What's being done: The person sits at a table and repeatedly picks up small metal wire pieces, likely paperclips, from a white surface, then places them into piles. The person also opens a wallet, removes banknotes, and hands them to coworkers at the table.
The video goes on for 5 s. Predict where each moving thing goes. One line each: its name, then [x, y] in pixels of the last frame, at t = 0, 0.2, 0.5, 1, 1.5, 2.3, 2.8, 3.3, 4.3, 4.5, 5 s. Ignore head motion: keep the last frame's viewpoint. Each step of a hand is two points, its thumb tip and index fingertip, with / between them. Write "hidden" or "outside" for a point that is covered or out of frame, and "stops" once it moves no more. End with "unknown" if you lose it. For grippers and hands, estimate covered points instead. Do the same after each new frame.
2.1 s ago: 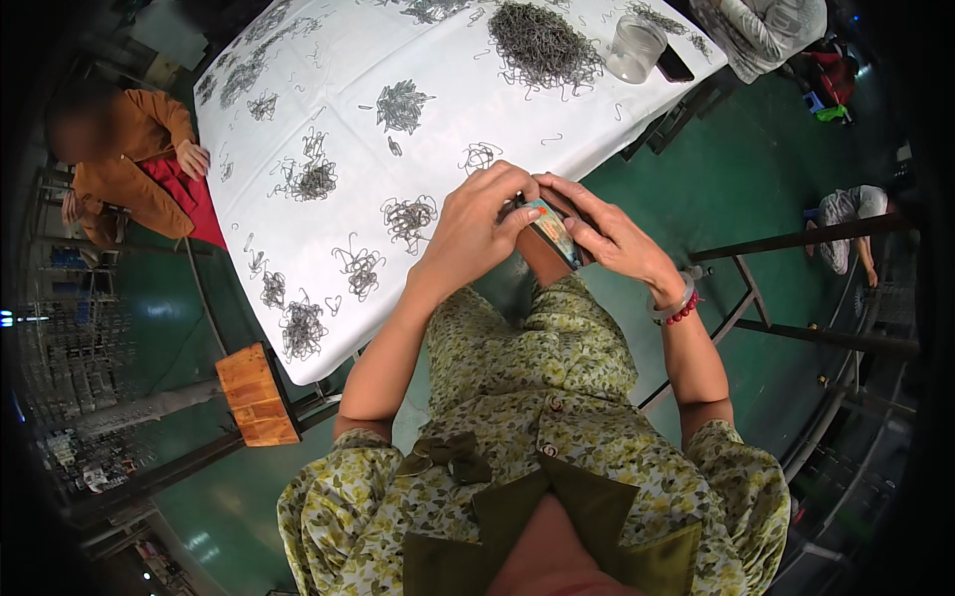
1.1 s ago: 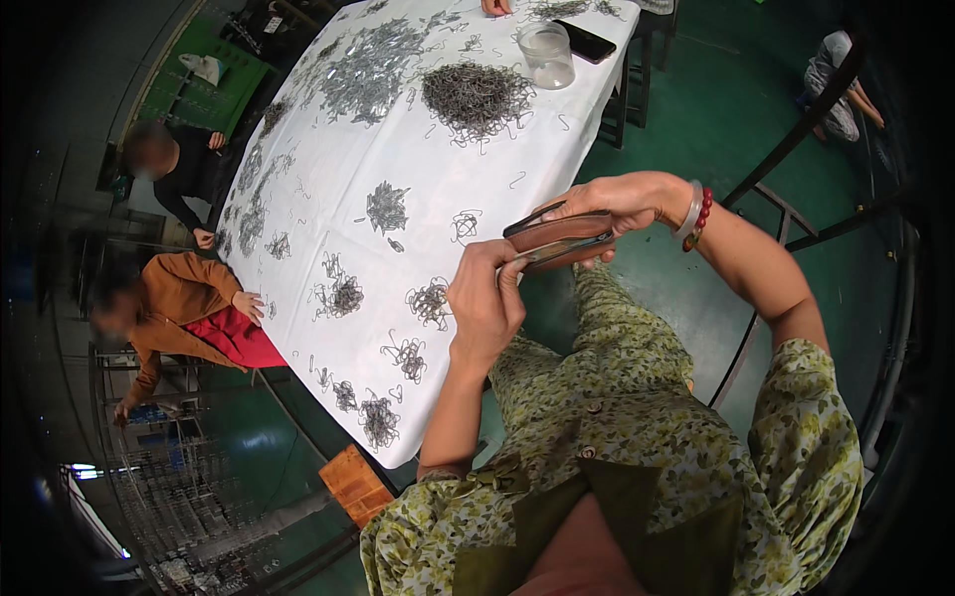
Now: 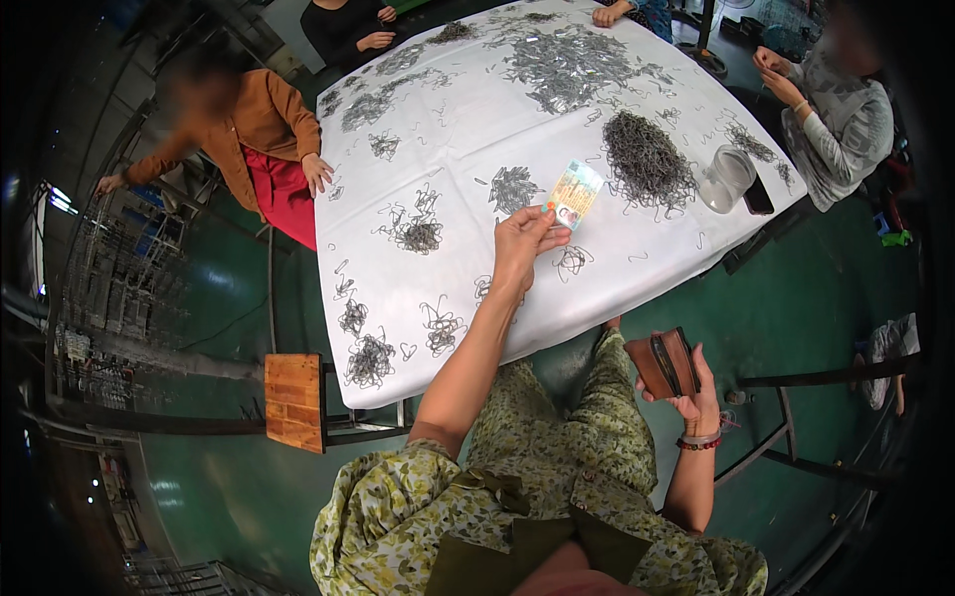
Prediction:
brown leather wallet: [662, 364] [667, 346] [662, 335] [688, 323] [671, 360] [726, 314] [732, 294] [700, 324] [708, 323] [715, 323] [722, 334]
teal and yellow card: [573, 195] [570, 169] [613, 126] [671, 87] [677, 81] [679, 88] hidden hidden hidden hidden hidden
clear plastic sleeve with yellow insert: hidden hidden hidden hidden hidden hidden hidden [693, 315] [708, 318] [714, 317] [721, 336]
left hand: [549, 212]/[552, 213] [547, 189]/[551, 190] [581, 151]/[582, 152] [645, 101]/[644, 106] [653, 94]/[652, 99] [658, 95]/[657, 99] [727, 284]/[725, 270] [688, 314]/[695, 293] [703, 299]/[699, 284] [708, 301]/[708, 293] [700, 321]/[711, 322]
right hand: [702, 339]/[651, 338] [700, 341]/[663, 320] [671, 342]/[661, 304] [688, 335]/[679, 307] [669, 378]/[657, 347] [740, 309]/[722, 286] [748, 278]/[720, 266] [722, 306]/[694, 290] [731, 305]/[704, 287] [734, 301]/[707, 288] [745, 307]/[710, 301]

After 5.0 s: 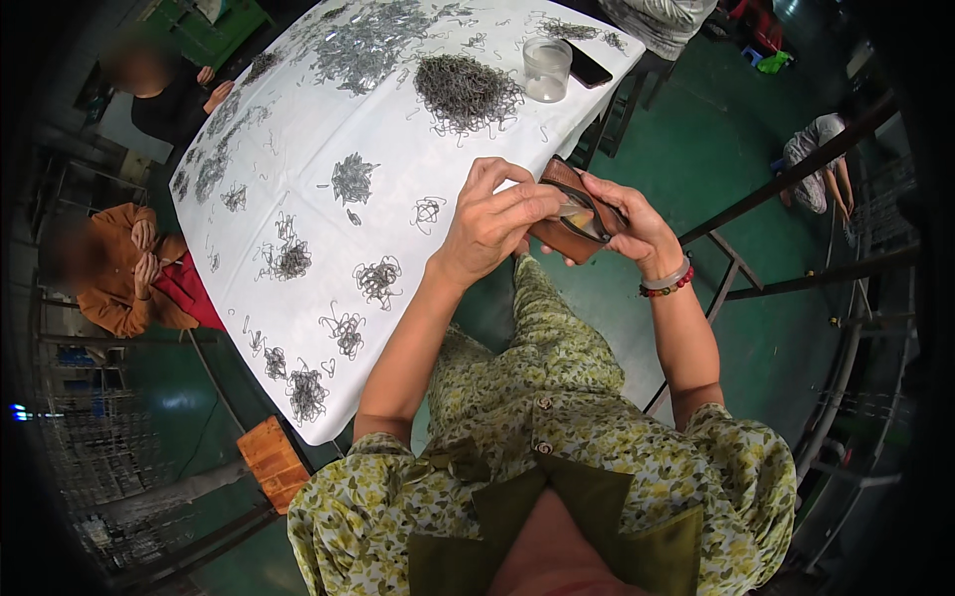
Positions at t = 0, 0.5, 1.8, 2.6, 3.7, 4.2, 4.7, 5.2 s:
brown leather wallet: [576, 212] [575, 218] [578, 254] [594, 251] [552, 246] [559, 268] [553, 261] [547, 276]
clear plastic sleeve with yellow insert: [576, 215] [573, 228] [575, 248] [587, 253] [549, 252] [560, 271] [560, 264] [556, 274]
left hand: [541, 210]/[550, 206] [547, 244]/[556, 234] [562, 243]/[570, 225] [564, 253]/[585, 233] [526, 249]/[535, 236] [548, 277]/[555, 266] stops
right hand: [590, 170]/[548, 184] [579, 180]/[561, 196] [591, 217]/[562, 218] [581, 272]/[574, 232] [542, 213]/[535, 234] [545, 228]/[540, 246] [536, 218]/[533, 243] [532, 240]/[528, 256]

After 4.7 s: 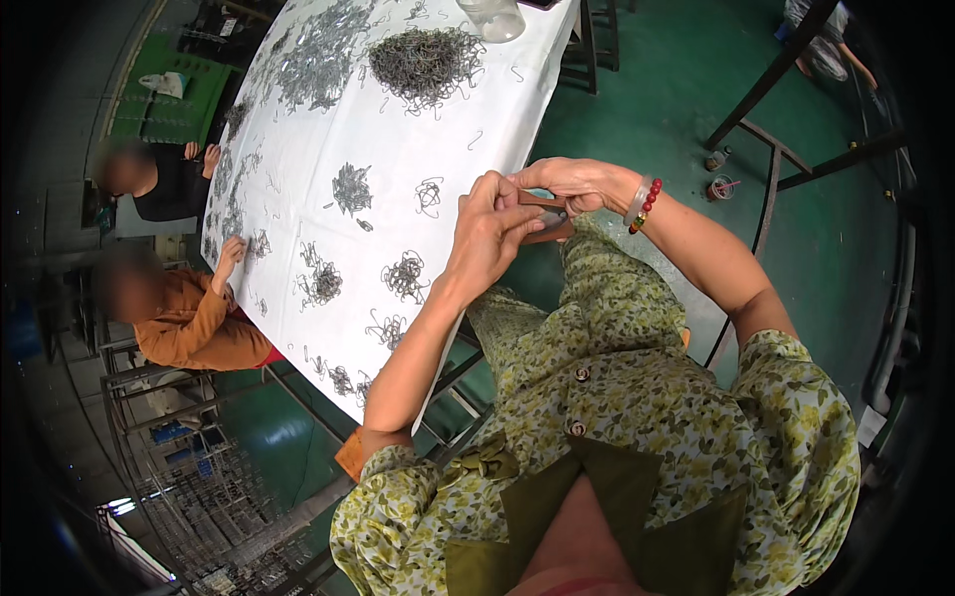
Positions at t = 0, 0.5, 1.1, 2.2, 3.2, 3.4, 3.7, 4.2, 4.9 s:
brown leather wallet: [540, 218] [539, 236] [519, 244] [504, 299] [578, 135] [568, 80] [585, 83] [564, 85] [528, 155]
teal and yellow card: hidden hidden [485, 201] [336, 264] outside outside outside outside outside
clear plastic sleeve with yellow insert: [546, 219] [543, 233] [481, 208] [319, 284] outside outside outside [526, 103] [489, 157]
left hand: [536, 229]/[538, 211] [535, 235]/[539, 220] [450, 180]/[455, 176] [294, 259]/[316, 240] outside outside outside [514, 80]/[491, 62] [452, 160]/[458, 146]
right hand: [507, 176]/[514, 203] [514, 201]/[516, 219] [486, 199]/[491, 228] [516, 291]/[489, 256] [600, 119]/[570, 130] [587, 72]/[571, 84] [603, 66]/[588, 84] [571, 69]/[546, 68] [538, 120]/[525, 133]

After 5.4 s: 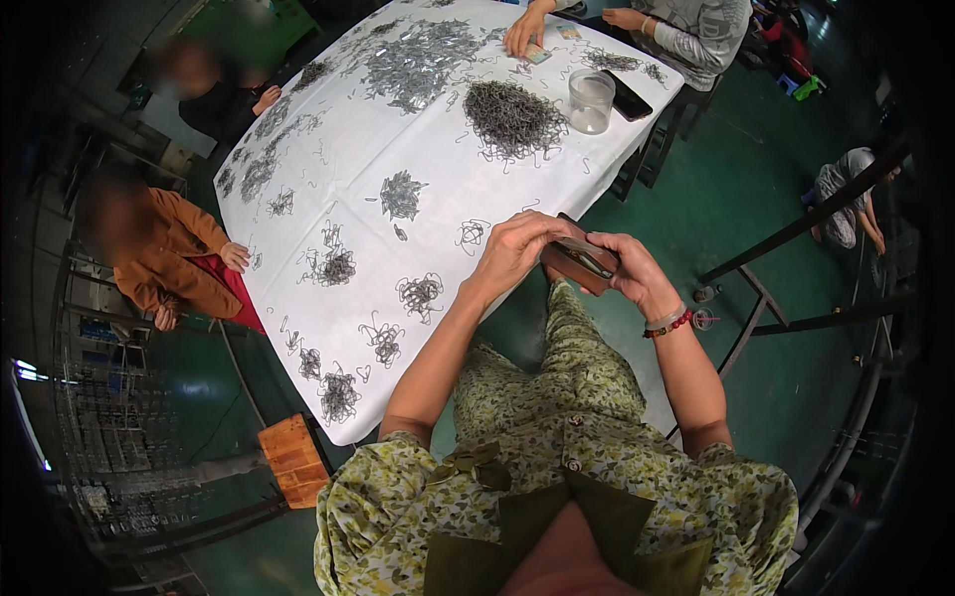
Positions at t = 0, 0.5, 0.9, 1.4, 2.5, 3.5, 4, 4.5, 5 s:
brown leather wallet: [579, 256] [573, 262] [577, 259] [573, 237] [567, 245] [555, 274] [546, 309] [528, 247] [510, 246]
clear plastic sleeve with yellow insert: [579, 253] [575, 256] [586, 227] [573, 234] [529, 187] [567, 265] [562, 280] [512, 222] [476, 206]
left hand: [550, 236]/[563, 229] [547, 241]/[561, 237] [560, 222]/[565, 213] [540, 222]/[549, 212] [517, 191]/[519, 187] [541, 269]/[542, 258] [543, 277]/[538, 269] [488, 226]/[488, 211] [461, 214]/[461, 205]
right hand: [593, 231]/[579, 243] [581, 228]/[568, 239] [585, 230]/[562, 241] [582, 211]/[562, 221] [579, 242]/[554, 226] [553, 267]/[540, 265] [543, 292]/[528, 278] [525, 238]/[515, 235] [509, 237]/[503, 233]

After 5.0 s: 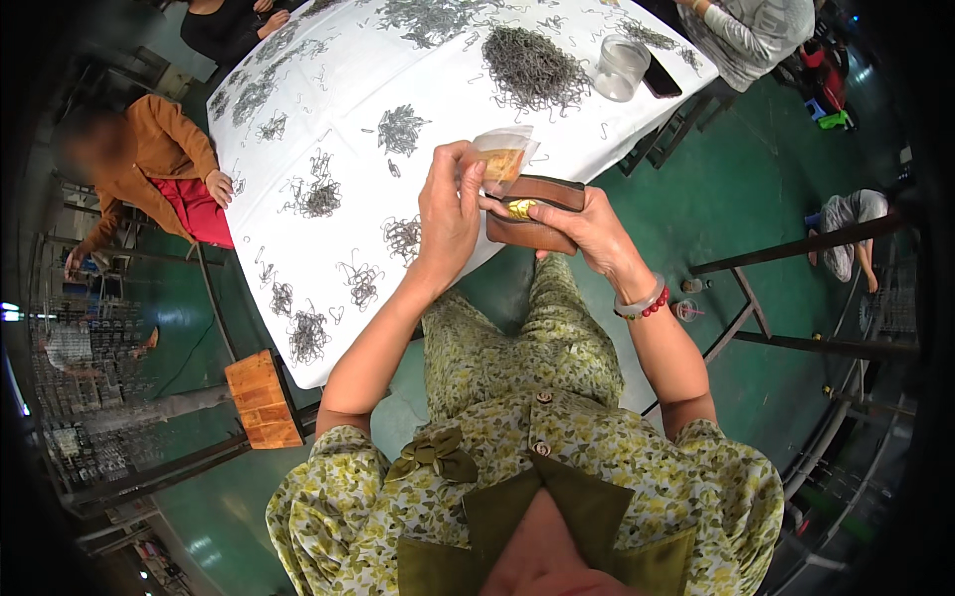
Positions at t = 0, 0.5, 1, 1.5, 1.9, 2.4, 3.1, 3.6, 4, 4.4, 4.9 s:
brown leather wallet: [534, 215] [541, 215] [530, 223] [522, 229] [541, 239] [559, 232] [574, 256] [569, 203] [611, 232] [605, 224] [629, 219]
clear plastic sleeve with yellow insert: [503, 159] [536, 205] [530, 200] [527, 221] [545, 229] [563, 227] [585, 252] [583, 203] [623, 232] [601, 219] [623, 216]
left hand: [483, 165]/[485, 154] [514, 212]/[513, 198] [505, 207]/[499, 197] [499, 230]/[507, 217] [524, 229]/[534, 217] [535, 244]/[538, 232] [547, 274]/[570, 264] [534, 228]/[564, 200] [588, 251]/[605, 225] [576, 229]/[593, 212] [597, 234]/[615, 220]
right hand: [535, 204]/[525, 197] [554, 198]/[533, 190] [558, 192]/[533, 195] [560, 190]/[516, 188] [566, 199]/[525, 198] [591, 211]/[547, 197] [608, 238]/[573, 225] [608, 190]/[571, 178] [649, 220]/[620, 209] [616, 212]/[603, 200] [642, 207]/[629, 195]

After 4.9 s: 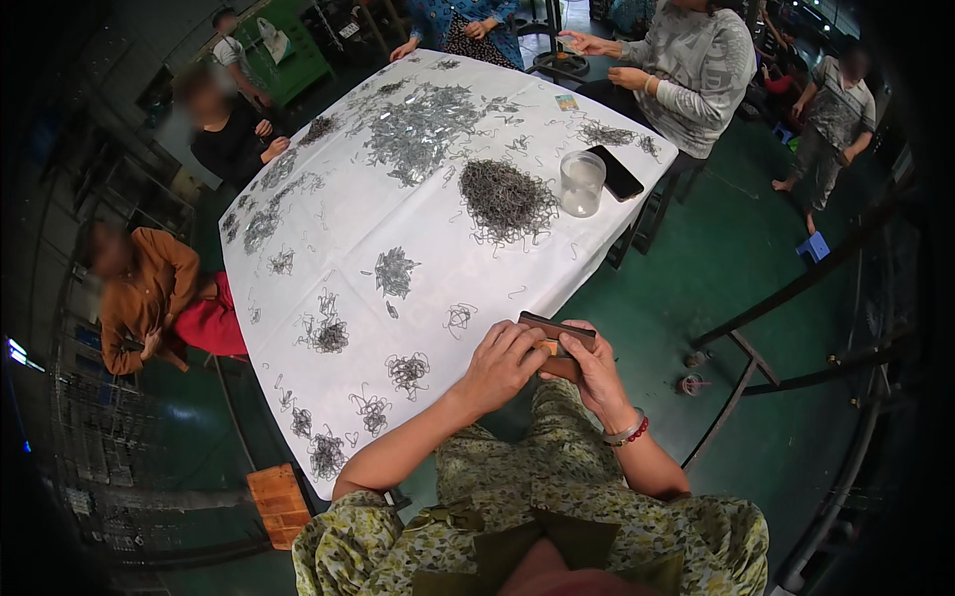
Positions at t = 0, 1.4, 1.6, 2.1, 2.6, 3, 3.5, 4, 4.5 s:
brown leather wallet: [557, 347] [593, 351] [599, 368] [606, 369] [623, 338] [645, 324] [643, 336] [647, 331] [612, 343]
clear plastic sleeve with yellow insert: [551, 346] [598, 349] hidden hidden hidden hidden hidden hidden hidden
left hand: [531, 364]/[541, 352] [569, 349]/[582, 342] [574, 366]/[590, 363] [584, 357]/[611, 346] [545, 269]/[558, 260] [563, 156]/[560, 144] [585, 146]/[584, 138] [576, 126]/[577, 121] [562, 112]/[562, 108]
right hand: [566, 336]/[559, 325] [588, 354]/[582, 325] [593, 371]/[585, 342] [605, 367]/[598, 341] [628, 338]/[623, 318] [647, 327]/[645, 312] [641, 340]/[643, 323] [644, 333]/[647, 320] [610, 348]/[608, 336]

